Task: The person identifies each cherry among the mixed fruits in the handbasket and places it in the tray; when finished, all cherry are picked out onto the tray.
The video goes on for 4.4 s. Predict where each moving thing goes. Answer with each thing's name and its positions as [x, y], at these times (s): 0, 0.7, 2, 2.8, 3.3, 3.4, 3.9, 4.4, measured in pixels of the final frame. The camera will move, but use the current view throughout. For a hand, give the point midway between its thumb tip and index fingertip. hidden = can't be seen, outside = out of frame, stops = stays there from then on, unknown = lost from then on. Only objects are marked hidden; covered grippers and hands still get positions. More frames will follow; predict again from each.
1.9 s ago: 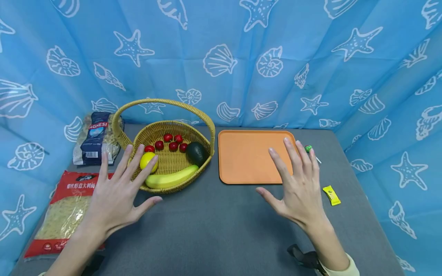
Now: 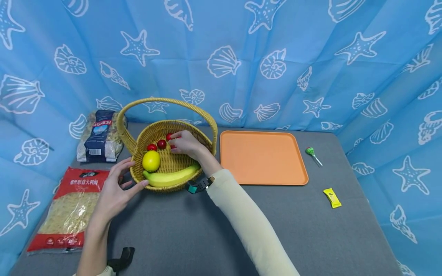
dark red cherry: [172, 144] [169, 144] [233, 139] stops
right hand: [173, 140] [170, 145] [234, 141] [233, 139] [237, 139] [236, 139] [224, 150] [178, 149]

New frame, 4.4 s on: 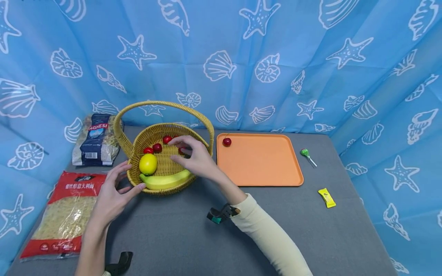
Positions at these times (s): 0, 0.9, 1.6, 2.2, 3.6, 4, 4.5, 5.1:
dark red cherry: [182, 150] hidden [169, 145] [161, 152] [221, 153] [245, 139] [241, 139] [240, 141]
right hand: [175, 151] [161, 146] [167, 145] [164, 153] [222, 153] [246, 140] [244, 139] [242, 141]

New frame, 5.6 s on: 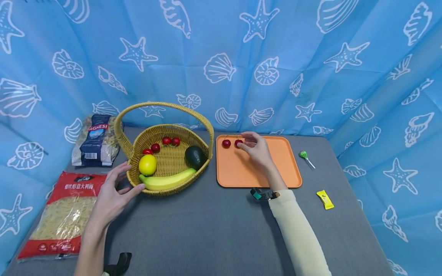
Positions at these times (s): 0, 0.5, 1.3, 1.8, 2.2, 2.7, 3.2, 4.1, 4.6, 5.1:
dark red cherry: [155, 148] [155, 148] [155, 148] [155, 148] [156, 149] [159, 145] [181, 160] [251, 142] stops
right hand: [244, 139] [232, 145] [166, 151] [158, 144] [158, 148] [160, 146] [182, 161] [253, 143] [253, 143] [249, 143]

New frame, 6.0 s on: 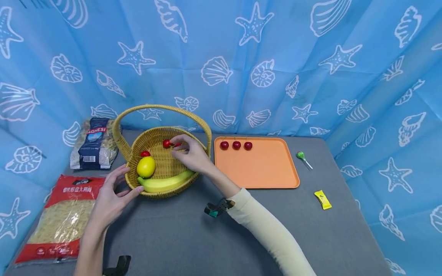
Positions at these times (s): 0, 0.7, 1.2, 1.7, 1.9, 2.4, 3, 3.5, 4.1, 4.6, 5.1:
red cherry: hidden [170, 144] [165, 148] [167, 151] [177, 157] [210, 163] [225, 162] stops
right hand: [175, 148] [170, 143] [166, 148] [169, 152] [181, 159] [212, 165] [226, 163] [226, 162] [229, 164] [230, 160] [206, 163]

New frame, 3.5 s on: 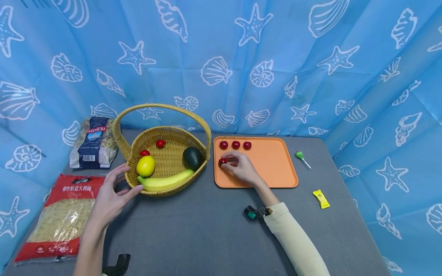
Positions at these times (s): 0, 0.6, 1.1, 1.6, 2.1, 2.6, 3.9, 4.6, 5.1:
red cherry: [161, 143] [161, 143] [161, 143] [161, 143] [161, 143] [160, 143] [163, 151] [223, 167] [247, 162]
right hand: [226, 162] [228, 163] [229, 159] [205, 162] [168, 150] [161, 141] [166, 151] [224, 169] [243, 162]

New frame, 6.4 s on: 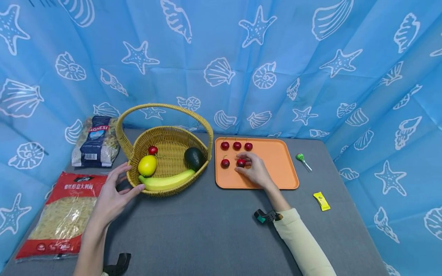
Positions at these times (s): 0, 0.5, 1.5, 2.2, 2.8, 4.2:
right hand: [240, 162] [241, 162] [179, 159] [157, 143] [157, 147] [160, 151]

